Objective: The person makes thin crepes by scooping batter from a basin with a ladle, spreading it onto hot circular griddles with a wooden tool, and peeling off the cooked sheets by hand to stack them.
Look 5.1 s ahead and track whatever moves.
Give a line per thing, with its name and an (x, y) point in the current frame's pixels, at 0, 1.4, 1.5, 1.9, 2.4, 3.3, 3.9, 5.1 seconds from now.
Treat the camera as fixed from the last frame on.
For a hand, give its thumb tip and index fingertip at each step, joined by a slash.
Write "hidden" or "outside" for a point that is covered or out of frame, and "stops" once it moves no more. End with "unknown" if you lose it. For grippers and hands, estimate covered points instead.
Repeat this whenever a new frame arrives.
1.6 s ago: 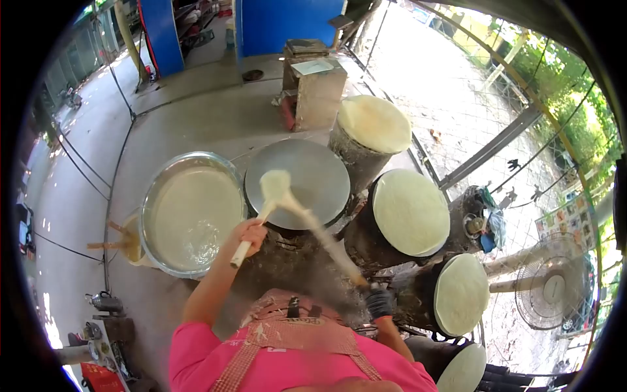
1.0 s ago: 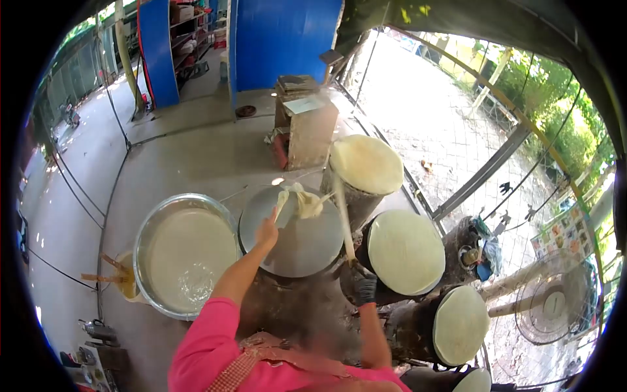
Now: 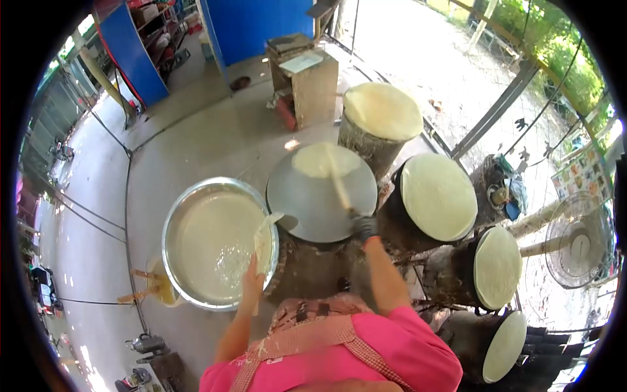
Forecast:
metal ladle with pale handle: (260, 245) (260, 283) (260, 285) (255, 295) (256, 309) (233, 347) (251, 338) (274, 317)
long flat wooden spreader: (339, 186) (327, 157) (321, 178) (306, 172) (315, 196) (352, 252) (318, 249) (327, 199)
left hand: (259, 274)/(253, 253) (279, 304)/(261, 291) (279, 309)/(263, 296) (281, 317)/(261, 307) (283, 332)/(263, 323) (247, 371)/(234, 353) (260, 362)/(255, 351) (278, 341)/(277, 347)
right hand: (353, 218)/(353, 214) (358, 174)/(356, 175) (356, 176)/(354, 178) (347, 173)/(350, 177) (353, 179)/(357, 181) (354, 286)/(359, 282) (339, 270)/(344, 268) (361, 225)/(362, 214)

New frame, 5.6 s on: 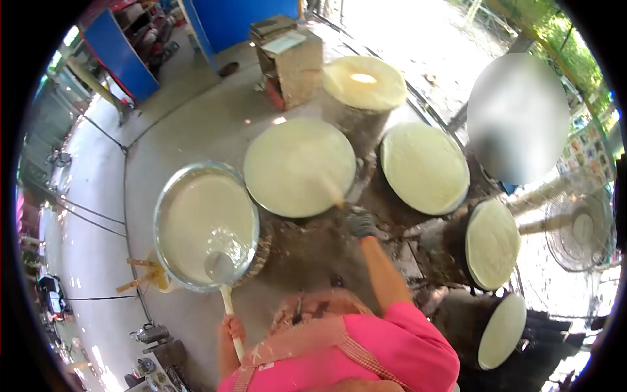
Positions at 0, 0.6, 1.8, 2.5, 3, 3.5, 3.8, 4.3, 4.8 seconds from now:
metal ladle with pale handle: (226, 295) (237, 237) (352, 279) (382, 289) (307, 299) (315, 270) (318, 256) (267, 255) (209, 278)
long flat wooden spreader: (329, 186) (334, 194) (384, 248) (479, 246) (434, 113) (430, 51) (418, 75) (338, 65) (227, 240)
thin round crepe: (493, 244) (493, 244) (493, 244) (499, 240) (486, 171) (372, 66) (364, 82) stops
left hand: (229, 314)/(227, 322) (242, 249)/(239, 259) (340, 288)/(348, 294) (374, 299)/(384, 297) (305, 310)/(310, 307) (314, 283)/(322, 275) (322, 274)/(331, 263) (272, 270)/(274, 260) (215, 277)/(215, 279)
right hand: (345, 213)/(346, 211) (359, 210)/(362, 209) (407, 294)/(413, 293) (516, 267)/(519, 264) (488, 125)/(487, 120) (416, 63)/(414, 66) (398, 92)/(398, 96) (365, 100)/(366, 98) (249, 229)/(256, 225)

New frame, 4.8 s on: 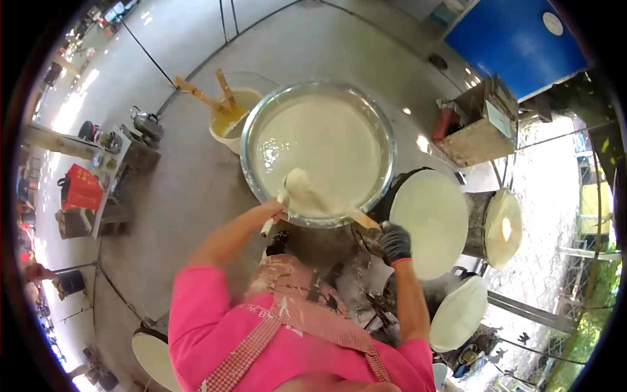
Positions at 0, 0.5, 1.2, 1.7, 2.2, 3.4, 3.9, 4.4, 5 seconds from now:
metal ladle with pale handle: (282, 200) (308, 195) (414, 264) outside outside (428, 377) (424, 380) (406, 369) (397, 362)
long flat wooden spreader: (345, 210) (397, 197) (415, 272) outside outside outside outside outside outside
left hand: (288, 207)/(285, 208) (306, 210)/(308, 195) (367, 288)/(354, 295) outside outside (418, 375)/(430, 373) (408, 383)/(421, 377) (388, 378)/(400, 367) (380, 372)/(391, 360)
right hand: (373, 233)/(379, 236) (411, 260)/(420, 250) (387, 333)/(383, 330) outside outside outside outside outside outside

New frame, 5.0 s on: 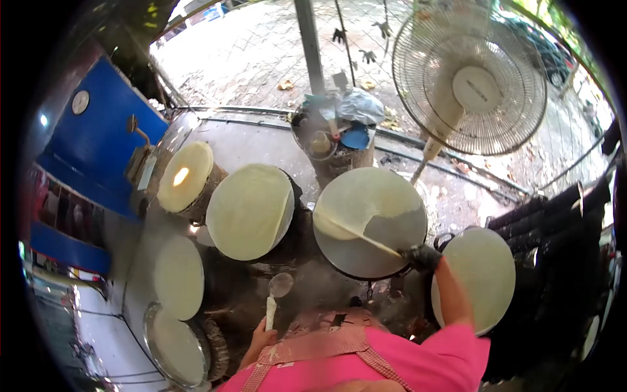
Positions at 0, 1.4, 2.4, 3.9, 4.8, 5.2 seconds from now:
metal ladle with pale handle: (271, 307) (229, 326) (250, 332) (261, 302) (287, 308) (276, 341)
long flat wooden spreader: (362, 237) (323, 282) (396, 260) (411, 269) (341, 290) (187, 295)
left hand: (276, 332)/(269, 315) (226, 348)/(227, 330) (244, 354)/(249, 343) (258, 314)/(251, 321) (278, 314)/(267, 324) (260, 338)/(273, 347)
right hand: (405, 248)/(400, 246) (329, 318)/(334, 315) (380, 297)/(380, 299) (403, 286)/(408, 282) (350, 345)/(356, 341) (272, 311)/(289, 300)

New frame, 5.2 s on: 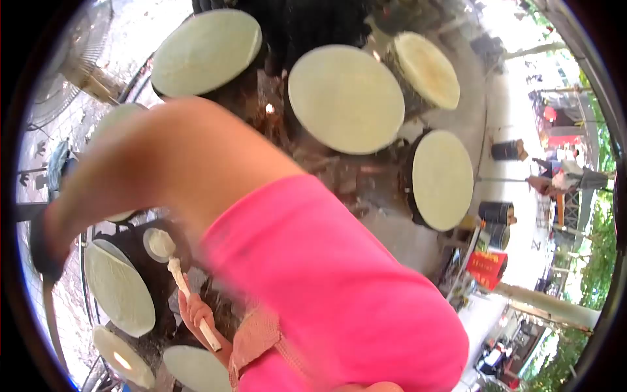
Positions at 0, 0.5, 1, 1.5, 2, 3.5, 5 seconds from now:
metal ladle with pale handle: (178, 275) (205, 327) (247, 353) (252, 369) (246, 383) (323, 372) outside
long flat wooden spreader: hidden (103, 298) (83, 280) (69, 315) hidden outside outside
thin round crepe: (119, 288) (119, 288) (122, 288) (118, 301) (75, 313) (123, 357) (123, 357)
left hand: (178, 294)/(183, 280) (216, 333)/(210, 325) (262, 353)/(262, 355) (264, 368)/(255, 366) (254, 380)/(245, 379) (323, 370)/(321, 367) outside
right hand: (72, 260)/(74, 242) (107, 250)/(101, 237) (106, 268)/(104, 256) (94, 297)/(94, 287) unknown

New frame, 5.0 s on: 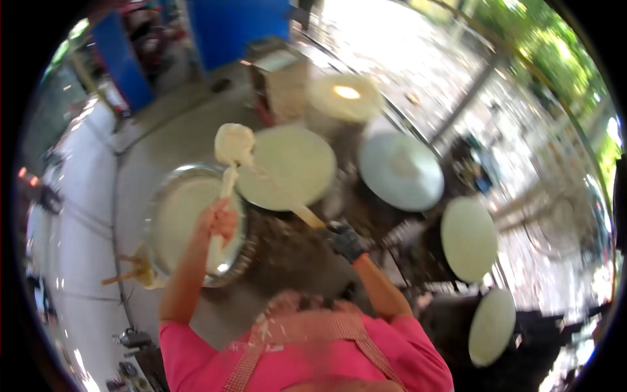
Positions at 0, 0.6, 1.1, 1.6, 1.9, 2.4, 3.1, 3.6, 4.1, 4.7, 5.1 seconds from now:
metal ladle with pale handle: (228, 182) (412, 151) (410, 124) (354, 166) (352, 167) (359, 174) (350, 200) (340, 217) (333, 226) (306, 233) (304, 236)
long flat wooden spreader: (284, 194) (449, 174) (425, 173) (416, 176) (429, 176) (407, 161) (403, 157) (399, 174) (403, 186) (432, 214) (406, 211)
left hand: (225, 197)/(219, 211) (415, 163)/(404, 152) (401, 144)/(404, 127) (348, 183)/(349, 166) (345, 184)/(347, 169) (358, 197)/(354, 183) (355, 221)/(347, 211) (344, 239)/(339, 229) (341, 246)/(331, 237) (299, 252)/(301, 248) (291, 253)/(300, 240)
right hand: (323, 231)/(325, 238) (456, 225)/(459, 215) (427, 204)/(431, 208) (411, 201)/(418, 193) (426, 195)/(424, 195) (426, 189)/(424, 187) (428, 177)/(426, 179) (431, 186)/(427, 186) (437, 192)/(436, 194) (448, 254)/(448, 253) (404, 243)/(407, 241)

